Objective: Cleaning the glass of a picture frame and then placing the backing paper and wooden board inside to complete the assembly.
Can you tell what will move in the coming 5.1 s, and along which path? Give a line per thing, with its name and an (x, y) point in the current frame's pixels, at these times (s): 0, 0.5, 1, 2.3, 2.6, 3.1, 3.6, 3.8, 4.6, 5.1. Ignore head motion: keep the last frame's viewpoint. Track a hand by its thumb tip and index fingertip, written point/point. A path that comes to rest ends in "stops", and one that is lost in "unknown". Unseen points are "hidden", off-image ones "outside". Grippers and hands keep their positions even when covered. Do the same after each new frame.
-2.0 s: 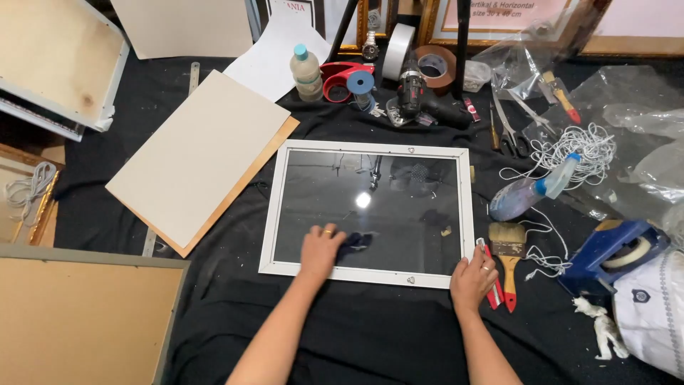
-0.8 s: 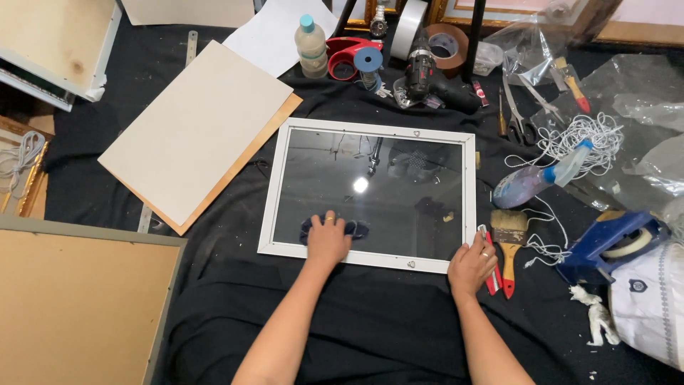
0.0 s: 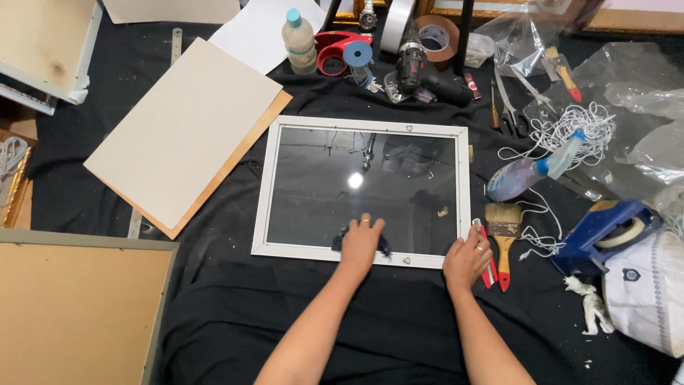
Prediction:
dark blue cleaning cloth: (361, 238) (337, 227) (354, 227) (370, 225) (413, 227) (323, 223) (378, 225) (304, 229) (281, 232) (408, 236)
left hand: (373, 234)/(379, 227) (347, 238)/(348, 226) (363, 233)/(367, 234) (379, 227)/(385, 224) (424, 236)/(431, 236) (325, 228)/(332, 224) (382, 231)/(389, 227) (307, 232)/(314, 231) (278, 242)/(288, 235) (409, 249)/(418, 239)

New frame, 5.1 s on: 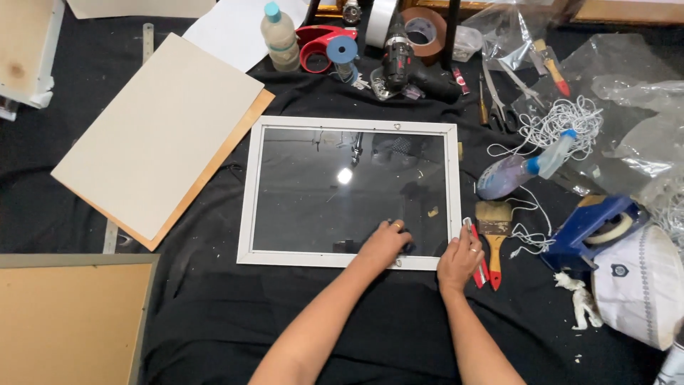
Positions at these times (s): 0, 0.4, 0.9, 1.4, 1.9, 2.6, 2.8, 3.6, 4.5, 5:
dark blue cleaning cloth: (399, 236) (420, 229) (267, 199) (421, 196) (321, 180) (403, 170) (429, 172) (271, 135) (436, 139) (354, 137)
left hand: (399, 250)/(408, 239) (420, 241)/(428, 236) (269, 213)/(272, 196) (435, 212)/(436, 193) (325, 192)/(327, 172) (408, 184)/(407, 160) (433, 210)/(442, 164) (270, 141)/(263, 128) (440, 155)/(447, 133) (358, 151)/(367, 138)

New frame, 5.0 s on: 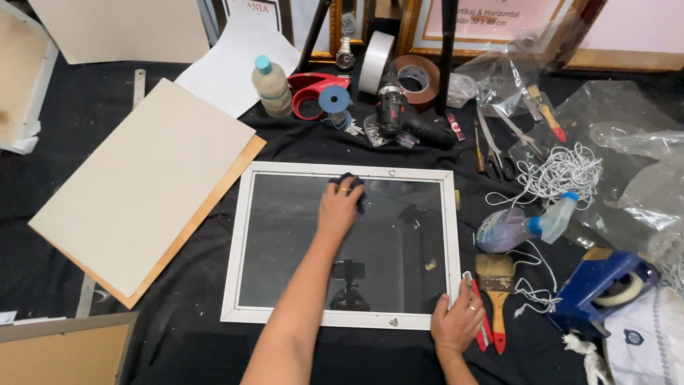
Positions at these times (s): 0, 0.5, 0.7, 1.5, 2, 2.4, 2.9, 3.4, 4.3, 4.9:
dark blue cleaning cloth: (347, 187) (268, 188) (323, 194) (326, 210) (307, 226) (434, 243) (271, 247) (357, 251) (252, 265) (428, 273)
left hand: (351, 201)/(361, 189) (274, 199)/(270, 182) (331, 204)/(326, 188) (326, 222)/(332, 210) (320, 238)/(314, 224) (448, 263)/(450, 246) (272, 256)/(271, 251) (364, 268)/(367, 255) (246, 273)/(256, 263) (438, 293)/(442, 283)

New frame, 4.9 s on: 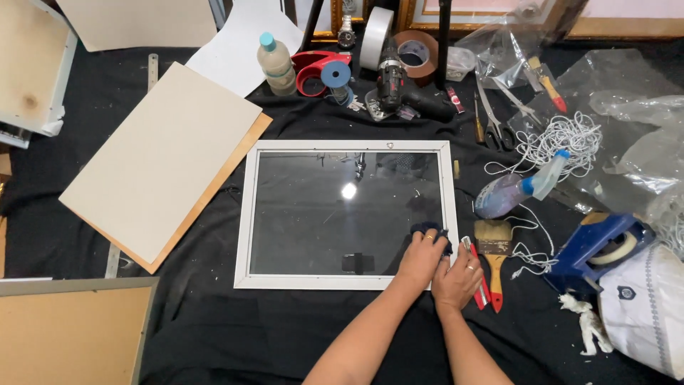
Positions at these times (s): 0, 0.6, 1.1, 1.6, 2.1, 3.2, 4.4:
dark blue cleaning cloth: (430, 235) (298, 250) (422, 237) (296, 249) (417, 243) (311, 256) (270, 235)
left hand: (439, 253)/(442, 244) (294, 255)/(301, 253) (426, 244)/(434, 238) (281, 257)/(301, 250) (421, 247)/(432, 239) (311, 260)/(321, 255) (270, 243)/(266, 229)

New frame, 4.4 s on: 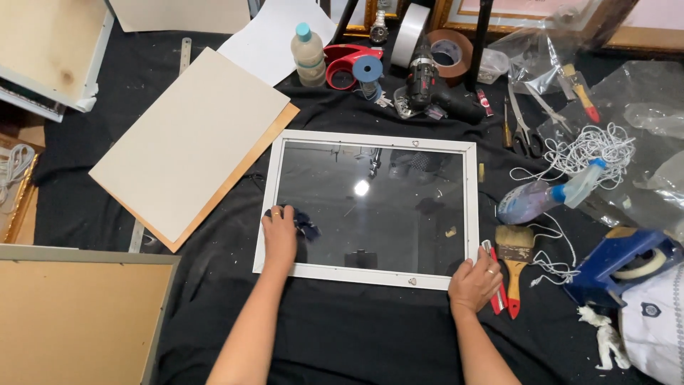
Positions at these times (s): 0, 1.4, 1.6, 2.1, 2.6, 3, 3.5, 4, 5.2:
dark blue cleaning cloth: (293, 222) (339, 181) (428, 184) (329, 162) (301, 154) (359, 157) (457, 180) (299, 199) (416, 224)
left hand: (292, 230)/(289, 217) (352, 189)/(353, 182) (439, 199)/(442, 196) (335, 175)/(339, 163) (302, 160)/(301, 149) (365, 167)/(364, 156) (460, 189)/(466, 178) (300, 207)/(303, 193) (268, 246)/(251, 225)
right hand: (471, 260)/(481, 249) (471, 261)/(483, 248) (471, 260)/(483, 248) (471, 263)/(483, 249) (470, 263)/(484, 249) (470, 262)/(485, 248) (468, 261)/(484, 247) (469, 264)/(484, 250) (408, 236)/(426, 224)

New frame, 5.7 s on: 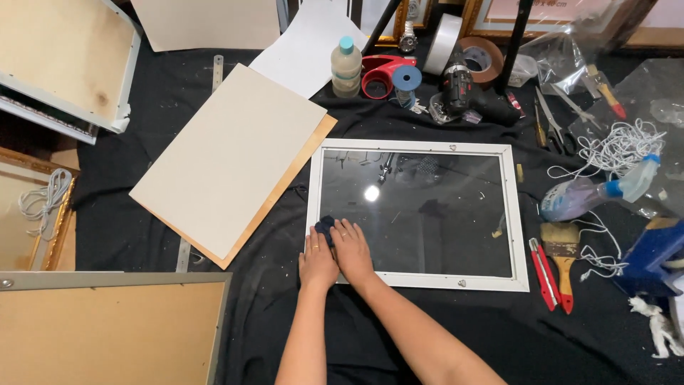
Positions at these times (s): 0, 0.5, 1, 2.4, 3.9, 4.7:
dark blue cleaning cloth: (328, 229) (500, 242) (375, 229) (500, 248) (389, 217) (477, 202)
left hand: (329, 257)/(321, 234) (328, 256)/(321, 231) (319, 232)/(313, 232) (327, 234)/(315, 236) (304, 227)/(304, 224) (308, 221)/(322, 231)
right hand: (331, 247)/(331, 227) (508, 259)/(511, 245) (374, 240)/(375, 225) (502, 258)/(495, 248) (378, 226)/(384, 213) (473, 205)/(482, 192)

